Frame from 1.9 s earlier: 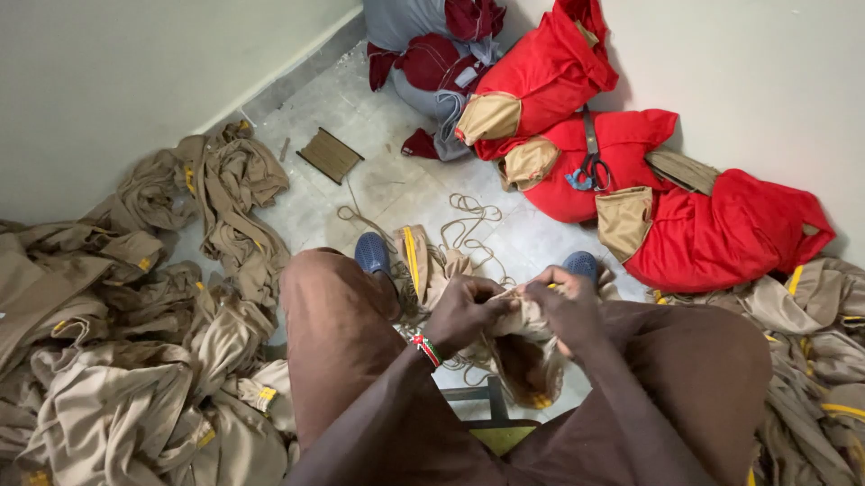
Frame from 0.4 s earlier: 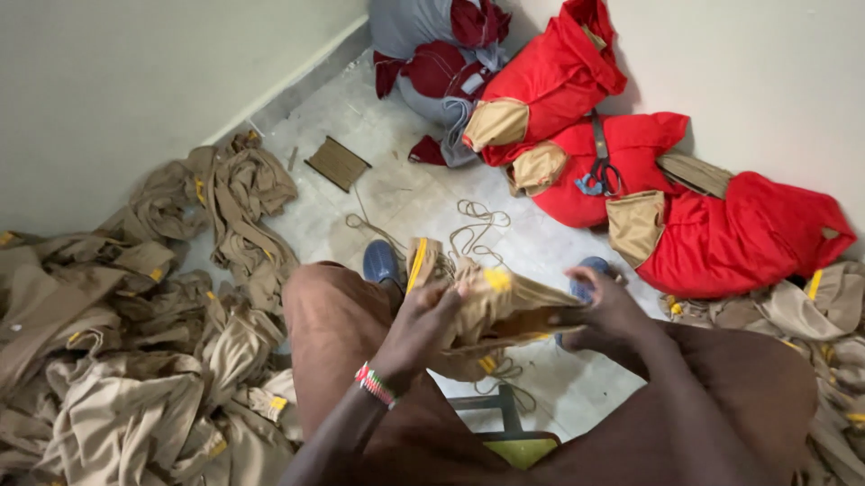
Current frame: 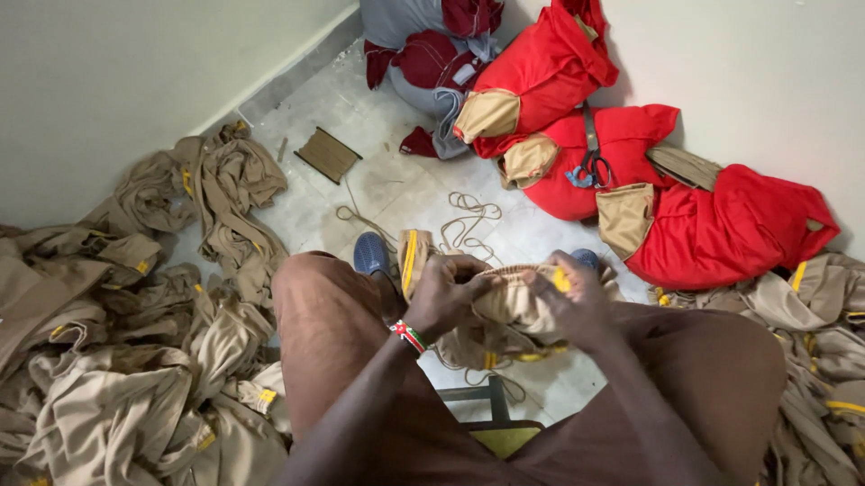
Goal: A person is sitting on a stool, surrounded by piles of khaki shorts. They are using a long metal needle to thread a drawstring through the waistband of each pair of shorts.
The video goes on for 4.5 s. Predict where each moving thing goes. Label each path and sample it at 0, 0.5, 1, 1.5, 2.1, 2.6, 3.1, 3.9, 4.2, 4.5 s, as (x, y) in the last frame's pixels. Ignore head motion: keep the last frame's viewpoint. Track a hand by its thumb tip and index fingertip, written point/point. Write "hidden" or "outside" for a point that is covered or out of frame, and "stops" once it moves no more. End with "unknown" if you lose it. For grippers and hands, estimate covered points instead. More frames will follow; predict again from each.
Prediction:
khaki shorts with yellow stripes: (507, 313) (514, 320) (519, 324) (513, 329) (519, 320) (453, 294) (509, 331) (482, 307) (456, 302) (440, 290)
long metal needle: hidden hidden hidden hidden (512, 280) hidden hidden (582, 248) (675, 240) hidden
khaki drawstring cord: (466, 232) (466, 232) (466, 232) (466, 232) (466, 232) (466, 232) (466, 232) (472, 237) (525, 260) (496, 278)
left hand: (494, 280)/(496, 277) (483, 300)/(499, 290) (499, 309)/(502, 283) (509, 278)/(512, 277) (524, 268)/(525, 276) (518, 251)/(517, 250) (508, 257)/(513, 272) (486, 289)/(475, 312) (432, 268)/(429, 274) (397, 239)/(408, 243)
right hand: (513, 281)/(527, 270) (556, 274)/(558, 280) (518, 293)/(523, 284) (524, 284)/(529, 296) (529, 268)/(540, 282) (525, 264)/(524, 263) (508, 251)/(484, 264) (585, 237)/(550, 258) (663, 235)/(644, 238) (695, 242)/(679, 238)

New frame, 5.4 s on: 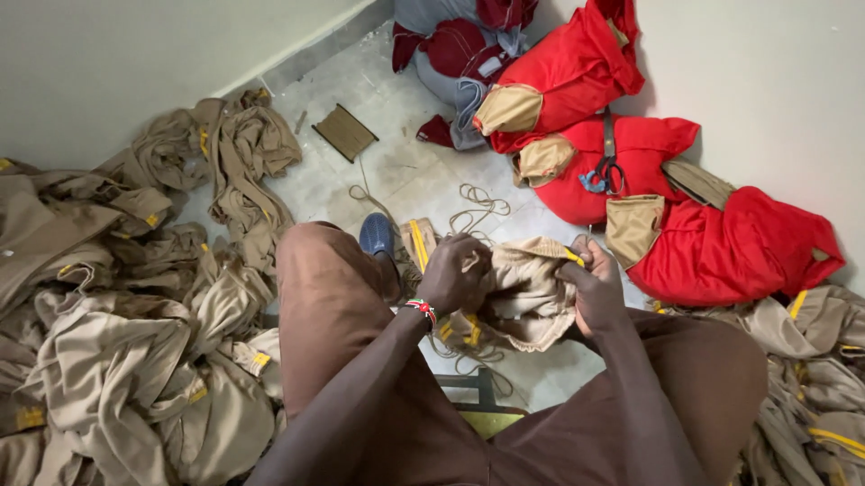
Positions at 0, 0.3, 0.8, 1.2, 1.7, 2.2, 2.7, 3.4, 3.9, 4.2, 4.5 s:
khaki shorts with yellow stripes: (520, 290) (530, 285) (500, 279) (483, 274) (488, 259) (494, 243) (488, 249) stops
scissors with blue-wrapped handle: (608, 161) (608, 161) (608, 161) (608, 161) (608, 161) (608, 161) (605, 171) (559, 219) (480, 287) (480, 283) (467, 283)
long metal needle: hidden hidden hidden hidden hidden hidden (623, 172) hidden hidden hidden (489, 269)
khaki drawstring cord: (473, 219) (473, 219) (473, 219) (473, 219) (473, 219) (473, 219) (495, 238) (468, 241) (449, 262) (437, 259) (435, 255)
left hand: (486, 262)/(488, 261) (484, 258)/(485, 254) (482, 270)/(493, 240) (434, 208)/(421, 219) (449, 207)/(445, 224) (483, 198)/(489, 210) (475, 213)/(476, 209) (483, 255)/(481, 260) (441, 260)/(435, 261) (431, 254)/(420, 249) (435, 257)/(421, 247)
right hand: (555, 275)/(582, 262) (585, 265)/(611, 258) (537, 271)/(545, 264) (559, 283)/(574, 281) (557, 256)/(577, 259) (600, 180)/(620, 169) (589, 191)/(608, 184) (558, 226)/(558, 233) (496, 282)/(486, 302) (501, 277)/(489, 304) (490, 269)/(480, 281)

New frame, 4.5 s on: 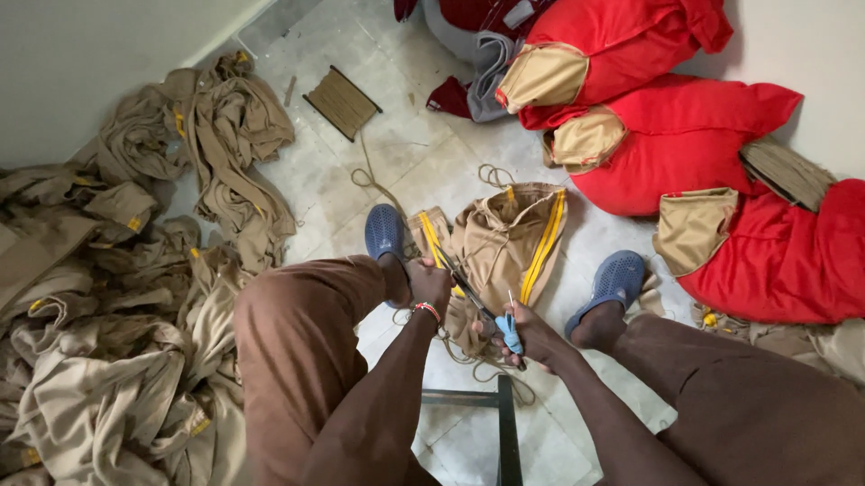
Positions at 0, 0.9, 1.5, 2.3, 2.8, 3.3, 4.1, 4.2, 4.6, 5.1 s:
khaki shorts with yellow stripes: (500, 254) (500, 254) (502, 275) outside outside hidden hidden hidden hidden hidden
scissors with blue-wrapped handle: (484, 311) (681, 127) (672, 146) stops
long metal needle: (511, 298) hidden hidden hidden hidden hidden (566, 359) (572, 351) (589, 345) (593, 354)
khaki drawstring cord: (443, 317) (433, 304) (440, 296) (510, 345) (567, 387) (573, 428) (502, 409) (506, 406) (517, 403) (514, 407)
left hand: (446, 275)/(430, 263) (496, 256)/(487, 244) (466, 215)/(455, 203) unknown
right hand: (512, 299)/(500, 314) (656, 148)/(684, 133) (496, 258)/(511, 244) outside outside outside (580, 363)/(571, 346) (580, 364)/(578, 344) (596, 356)/(588, 355) (606, 357)/(597, 364)

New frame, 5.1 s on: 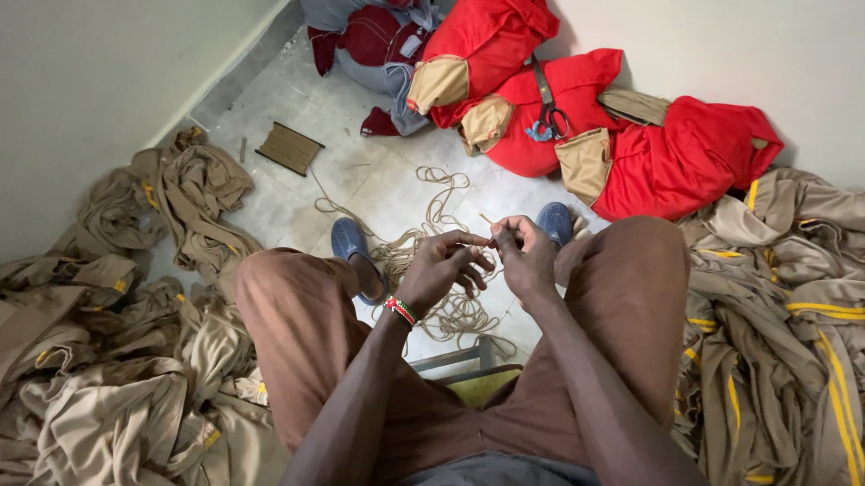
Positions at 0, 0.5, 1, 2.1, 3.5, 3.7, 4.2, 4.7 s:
khaki shorts with yellow stripes: hidden hidden hidden hidden (714, 268) (714, 268) (705, 263) (712, 291)
long metal needle: (489, 223) (486, 224) (481, 236) (471, 239) hidden hidden hidden hidden
khaki drawstring cord: (457, 297) (456, 292) (459, 292) (458, 293) (508, 268) (484, 266) (472, 257) (453, 273)
left hand: (476, 251)/(490, 243) (485, 254)/(481, 240) (478, 249)/(472, 231) (478, 258)/(469, 220) (515, 257)/(510, 250) (498, 268)/(493, 266) (456, 297)/(455, 301) (448, 301)/(446, 307)
right hand: (498, 221)/(495, 230) (491, 224)/(490, 231) (471, 235)/(470, 233) (477, 239)/(474, 242) (811, 211)/(780, 228) (795, 270)/(792, 291) (723, 276)/(746, 268) (778, 317)/(788, 351)

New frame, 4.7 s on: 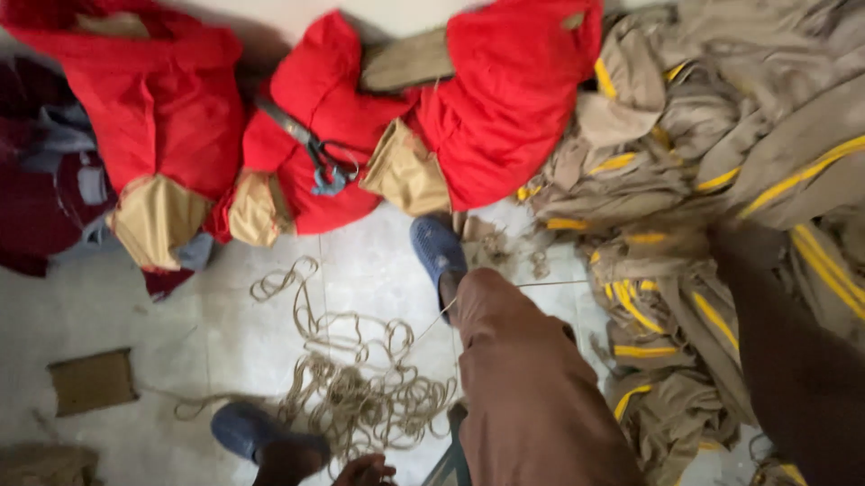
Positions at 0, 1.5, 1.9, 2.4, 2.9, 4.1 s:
khaki shorts with yellow stripes: (629, 223) outside outside outside outside outside
khaki drawstring cord: (365, 392) outside hidden hidden hidden hidden
left hand: (376, 456)/(382, 451) outside outside outside unknown
right hand: (709, 206)/(740, 234) outside outside outside outside outside

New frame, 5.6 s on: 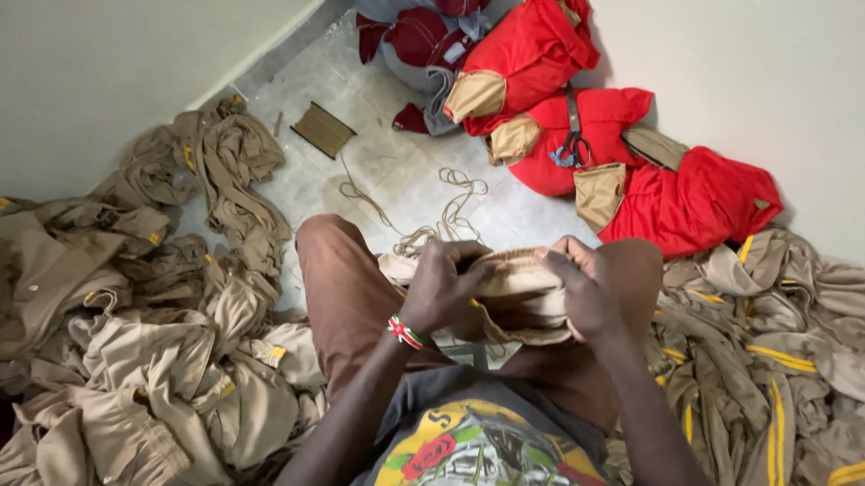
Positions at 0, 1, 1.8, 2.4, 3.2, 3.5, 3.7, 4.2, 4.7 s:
khaki shorts with yellow stripes: (520, 297) (503, 293) (521, 290) (483, 274) (513, 299) (517, 292) (510, 290) (505, 306) (521, 312)
left hand: (493, 267)/(497, 262) (469, 269)/(483, 260) (514, 259)/(501, 278) (471, 230)/(463, 252) (497, 260)/(501, 248) (494, 273)/(502, 260) (498, 266)/(500, 257) (523, 280)/(518, 276) (501, 293)/(504, 286)
right hand: (539, 253)/(541, 262) (515, 274)/(521, 265) (601, 207)/(523, 262) (518, 233)/(508, 238) (511, 267)/(514, 254) (552, 261)/(558, 272) (501, 264)/(510, 240) (523, 266)/(520, 261) (556, 271)/(560, 284)

